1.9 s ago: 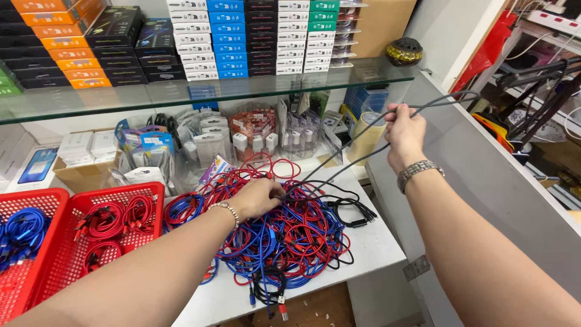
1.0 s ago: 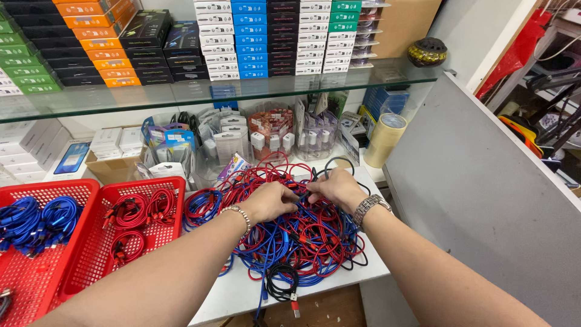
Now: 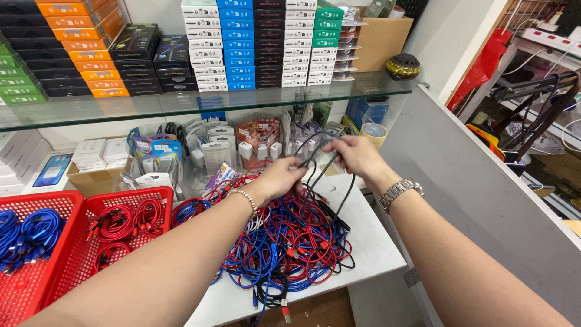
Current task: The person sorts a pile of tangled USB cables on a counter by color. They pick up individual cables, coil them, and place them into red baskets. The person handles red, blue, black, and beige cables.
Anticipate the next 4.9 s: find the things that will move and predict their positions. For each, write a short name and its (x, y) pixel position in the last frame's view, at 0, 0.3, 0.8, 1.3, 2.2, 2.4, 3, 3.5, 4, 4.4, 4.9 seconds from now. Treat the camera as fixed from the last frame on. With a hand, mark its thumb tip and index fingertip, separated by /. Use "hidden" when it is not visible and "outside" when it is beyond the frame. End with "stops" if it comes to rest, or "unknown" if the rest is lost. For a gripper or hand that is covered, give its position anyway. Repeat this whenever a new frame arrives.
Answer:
dark gray USB cable: (325, 154) (337, 142) (376, 121) (344, 172) (308, 168) (282, 166) (291, 176) (295, 143) (235, 179) (227, 184) (252, 167)
left hand: (306, 170)/(306, 170) (266, 177)/(272, 168) (216, 209)/(212, 210) (327, 164)/(334, 176) (284, 163)/(299, 174) (259, 142)/(271, 153) (262, 153)/(270, 165) (225, 148)/(228, 156) (231, 165)/(238, 178) (201, 129)/(218, 130) (239, 155)/(251, 170)
right hand: (335, 141)/(330, 150) (373, 121)/(360, 129) (398, 109)/(382, 116) (359, 134)/(345, 146) (317, 151)/(333, 156) (291, 154)/(288, 170) (294, 171)/(288, 162) (319, 138)/(318, 148) (244, 171)/(234, 189) (239, 192)/(232, 204) (273, 147)/(267, 155)

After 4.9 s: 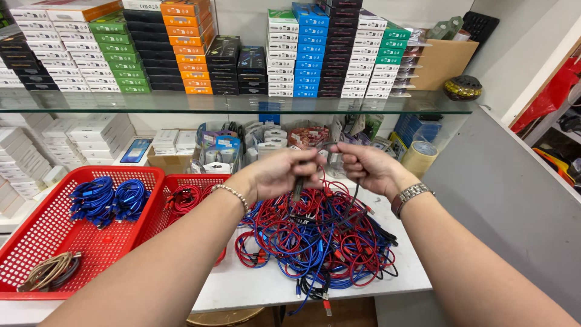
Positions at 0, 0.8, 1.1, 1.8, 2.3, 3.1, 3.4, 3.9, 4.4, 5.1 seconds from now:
dark gray USB cable: (318, 159) (333, 158) (278, 166) (326, 158) (275, 157) (296, 150) (291, 151) (314, 158) (307, 159) (291, 158)
left hand: (309, 147)/(317, 161) (287, 163)/(294, 174) (241, 128)/(249, 120) (313, 152)/(317, 174) (256, 108)/(264, 108) (294, 111)/(303, 120) (292, 138)/(292, 149) (310, 128)/(314, 139) (306, 127)/(311, 138) (292, 138)/(296, 155)
right hand: (338, 143)/(332, 150) (368, 153)/(352, 163) (333, 249)/(330, 258) (366, 138)/(366, 144) (293, 220)/(299, 223) (301, 196)/(291, 197) (319, 146)/(316, 147) (310, 168)/(312, 148) (299, 163)/(300, 156) (296, 155)/(299, 155)

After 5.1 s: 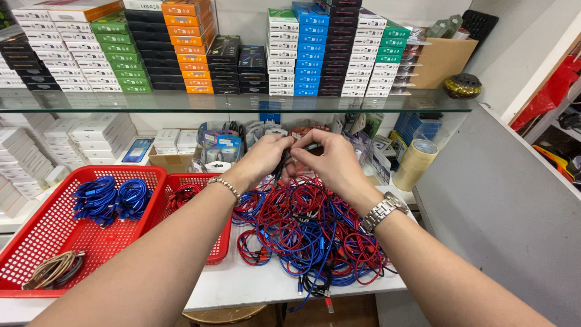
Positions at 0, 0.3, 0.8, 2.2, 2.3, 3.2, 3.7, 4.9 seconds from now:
dark gray USB cable: (290, 156) (299, 162) (323, 167) (156, 208) (120, 225) (100, 259) (91, 265) (91, 265)
black multi-connector USB cable: (383, 228) (383, 228) (383, 228) (383, 228) (383, 228) (383, 228) (383, 228) (313, 168)
left hand: (292, 136)/(295, 153) (306, 136)/(298, 154) (308, 164)/(307, 156) (152, 207)/(165, 203) (122, 224)/(133, 220) (96, 245)/(92, 246) (164, 182)/(162, 184) (313, 139)/(324, 152)
right hand: (295, 153)/(299, 153) (306, 150)/(306, 143) (330, 159)/(337, 154) (178, 191)/(179, 192) (145, 206)/(146, 205) (122, 242)/(127, 232) (177, 175)/(175, 177) (327, 154)/(324, 134)

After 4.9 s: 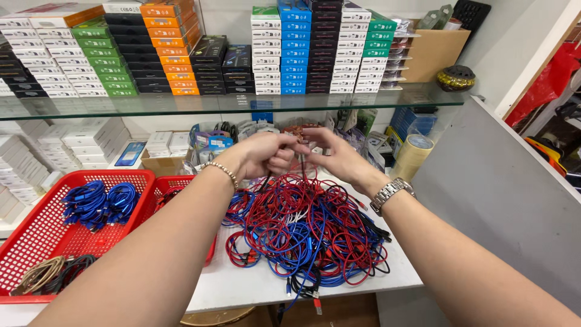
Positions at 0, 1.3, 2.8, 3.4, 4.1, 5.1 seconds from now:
black multi-connector USB cable: (295, 168) (343, 166) (262, 159) (232, 178) (239, 152) (252, 151)
left hand: (293, 139)/(304, 152) (281, 158)/(287, 168) (233, 120)/(244, 130) (230, 135)/(244, 141) (231, 120)/(241, 120) (251, 114)/(262, 115)
right hand: (305, 154)/(303, 134) (348, 127)/(342, 135) (303, 148)/(302, 154) (256, 195)/(246, 211) (250, 257)/(264, 263) (275, 186)/(262, 192)

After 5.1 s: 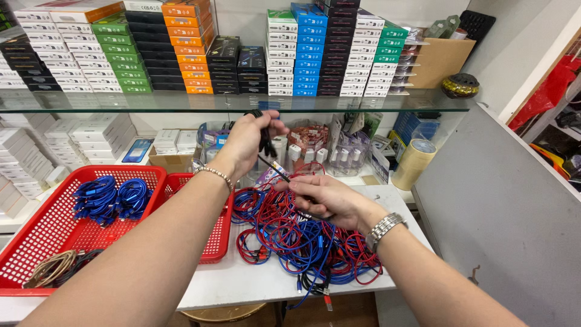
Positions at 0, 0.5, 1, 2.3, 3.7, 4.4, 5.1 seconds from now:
black multi-connector USB cable: (269, 150) (293, 175) (265, 144) (297, 168) (309, 179) (320, 176) (315, 174)
left hand: (270, 113)/(279, 115) (300, 144)/(300, 166) (281, 139)/(283, 149) (298, 128)/(302, 139) (323, 142)/(313, 171) (320, 173)/(321, 173) (318, 172)/(307, 166)
right hand: (293, 184)/(279, 190) (339, 153)/(337, 153) (298, 189)/(291, 192) (324, 168)/(318, 170) (321, 168)/(315, 153) (337, 166)/(327, 171) (323, 183)/(320, 182)

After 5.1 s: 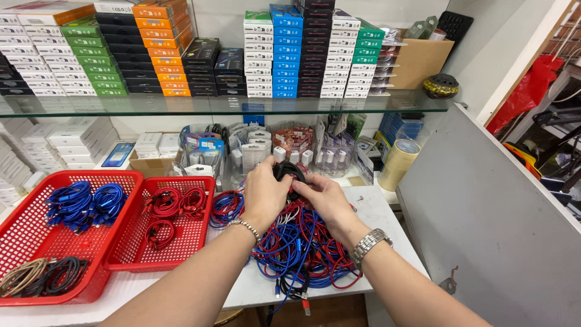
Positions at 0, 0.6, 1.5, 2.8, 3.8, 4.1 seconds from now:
black multi-connector USB cable: (289, 177) (272, 190) (64, 249) (60, 270) stops
left hand: (292, 175)/(281, 170) (267, 190)/(261, 185) (52, 251)/(43, 256) (179, 171)/(175, 167) (277, 178)/(277, 176) (270, 177)/(274, 178)
right hand: (297, 186)/(296, 185) (291, 188)/(286, 191) (90, 234)/(93, 230) (181, 178)/(178, 179) (314, 213)/(321, 221) (322, 187)/(320, 194)

